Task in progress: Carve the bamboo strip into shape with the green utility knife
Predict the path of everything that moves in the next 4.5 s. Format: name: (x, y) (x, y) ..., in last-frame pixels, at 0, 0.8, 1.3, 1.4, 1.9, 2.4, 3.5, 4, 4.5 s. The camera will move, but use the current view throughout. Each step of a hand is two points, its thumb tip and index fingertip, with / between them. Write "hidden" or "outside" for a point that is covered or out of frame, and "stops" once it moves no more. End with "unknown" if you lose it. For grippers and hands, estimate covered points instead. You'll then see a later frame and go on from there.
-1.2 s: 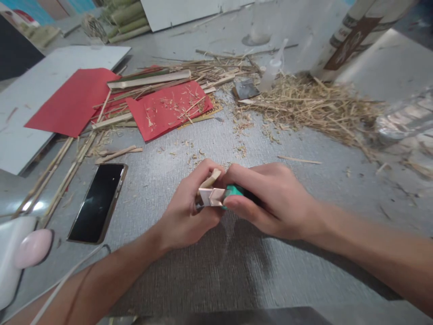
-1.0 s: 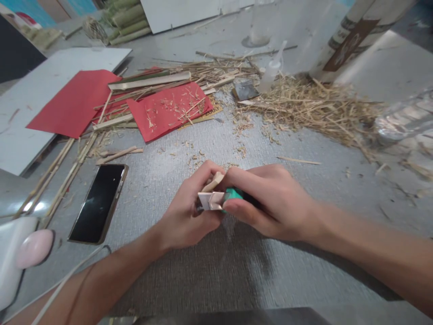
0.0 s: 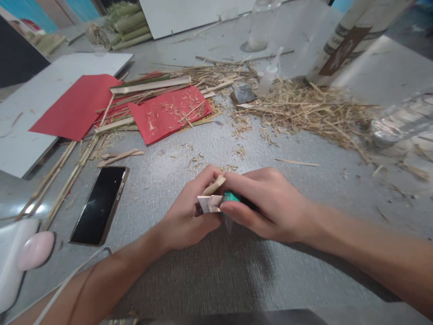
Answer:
short bamboo strip: (212, 188) (212, 183) (212, 183) (212, 182) (212, 180) (211, 177) stops
left hand: (234, 210)/(223, 200) (230, 209)/(216, 199) (227, 206)/(214, 198) (226, 206)/(215, 198) (224, 205)/(216, 197) (226, 201)/(224, 192) (231, 200)/(224, 197) stops
right hand: (215, 209)/(215, 200) (214, 204)/(217, 201) (214, 202)/(224, 201) (214, 201)/(224, 200) (213, 198)/(224, 199) (213, 196)/(224, 199) (216, 199)/(225, 199) stops

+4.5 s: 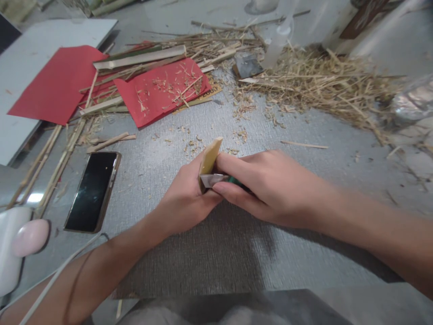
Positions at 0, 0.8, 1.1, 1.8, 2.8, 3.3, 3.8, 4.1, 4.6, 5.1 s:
left hand: (230, 187)/(224, 182) (231, 184)/(225, 179) (232, 183)/(225, 180) (231, 179)/(225, 171) (233, 179)/(225, 174) (230, 179)/(223, 176) (229, 179)/(224, 174) (239, 177)/(225, 177) (232, 178)/(226, 175) (231, 181)/(224, 180)
right hand: (214, 185)/(225, 186) (214, 184)/(221, 183) (215, 184)/(222, 184) (216, 184)/(219, 180) (217, 185)/(218, 180) (217, 185)/(217, 178) (217, 185)/(220, 181) stops

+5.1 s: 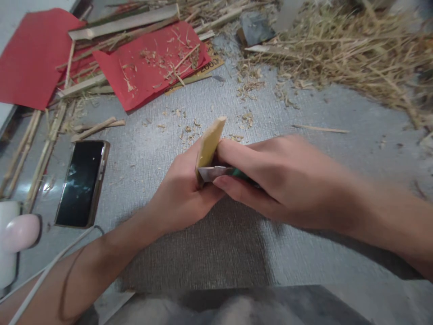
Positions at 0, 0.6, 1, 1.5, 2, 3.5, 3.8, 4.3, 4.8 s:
short bamboo strip: (209, 146) (211, 151) (211, 151) (212, 155) (217, 166) (224, 173) (223, 172) (221, 170) (222, 151)
green utility knife: (235, 173) (234, 174) (235, 174) (219, 171) (235, 185) (248, 200) (247, 197) (246, 192) (242, 172)
left hand: (233, 173)/(225, 171) (234, 176)/(226, 170) (239, 176)/(227, 174) (242, 176)/(221, 171) (248, 180)/(216, 182) (224, 215)/(228, 191) (227, 208)/(232, 189) (230, 203)/(233, 186) (223, 174)/(226, 180)
right hand: (217, 178)/(220, 173) (216, 177)/(225, 174) (214, 177)/(224, 175) (211, 183)/(227, 175) (210, 205)/(225, 182) (230, 220)/(233, 197) (228, 218)/(232, 196) (229, 207)/(233, 191) (227, 180)/(240, 175)

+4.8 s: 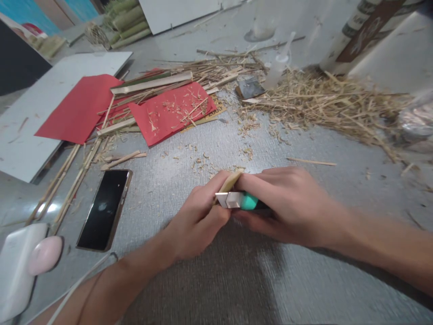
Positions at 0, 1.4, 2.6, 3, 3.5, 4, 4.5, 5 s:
short bamboo strip: (229, 183) (228, 203) (227, 190) (222, 190) (221, 189) stops
green utility knife: (246, 201) (252, 216) (249, 203) (249, 202) (248, 200) (248, 199) stops
left hand: (231, 202)/(234, 209) (247, 238)/(238, 215) (246, 208)/(241, 211) (244, 206)/(234, 210) (247, 201)/(230, 207) (244, 201)/(232, 207) (242, 196)/(236, 198) (251, 201)/(231, 200)
right hand: (234, 208)/(245, 204) (239, 223)/(241, 215) (238, 208)/(252, 208) (242, 203)/(248, 204) (234, 210)/(245, 204) (239, 203)/(246, 205) (237, 203)/(244, 200) (237, 206)/(242, 200)

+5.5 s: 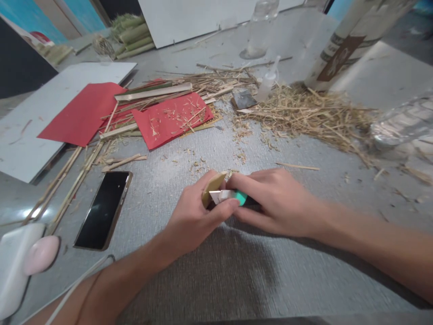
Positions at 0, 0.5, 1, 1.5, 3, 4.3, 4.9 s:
green utility knife: (238, 198) (236, 205) (235, 206) (235, 207) stops
right hand: (229, 204)/(232, 200) (226, 211)/(228, 202) (226, 212)/(229, 205) (226, 212)/(231, 206) (229, 215)/(232, 205) stops

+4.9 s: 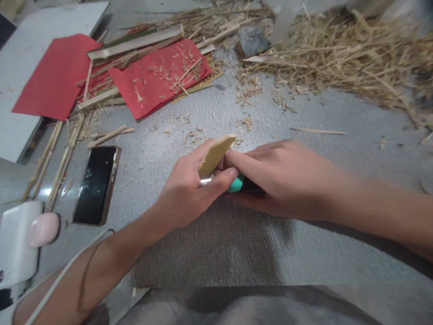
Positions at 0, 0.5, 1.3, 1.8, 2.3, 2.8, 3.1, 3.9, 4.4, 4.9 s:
green utility knife: (235, 184) (238, 184) (238, 184) (241, 186) (243, 183) (244, 178) stops
left hand: (234, 168)/(224, 173) (235, 167)/(225, 176) (238, 170)/(223, 178) (241, 173)/(222, 179) (254, 194)/(229, 178) (256, 188)/(233, 181) (258, 190)/(250, 164) (259, 185)/(244, 179) (258, 190)/(228, 196) (261, 188)/(234, 191)
right hand: (230, 187)/(227, 173) (229, 188)/(227, 170) (229, 187)/(227, 172) (233, 186)/(223, 172) (229, 196)/(227, 175) (232, 188)/(231, 175) (231, 185)/(238, 175) (232, 181)/(239, 175) (234, 180)/(235, 173) (233, 183)/(233, 174)

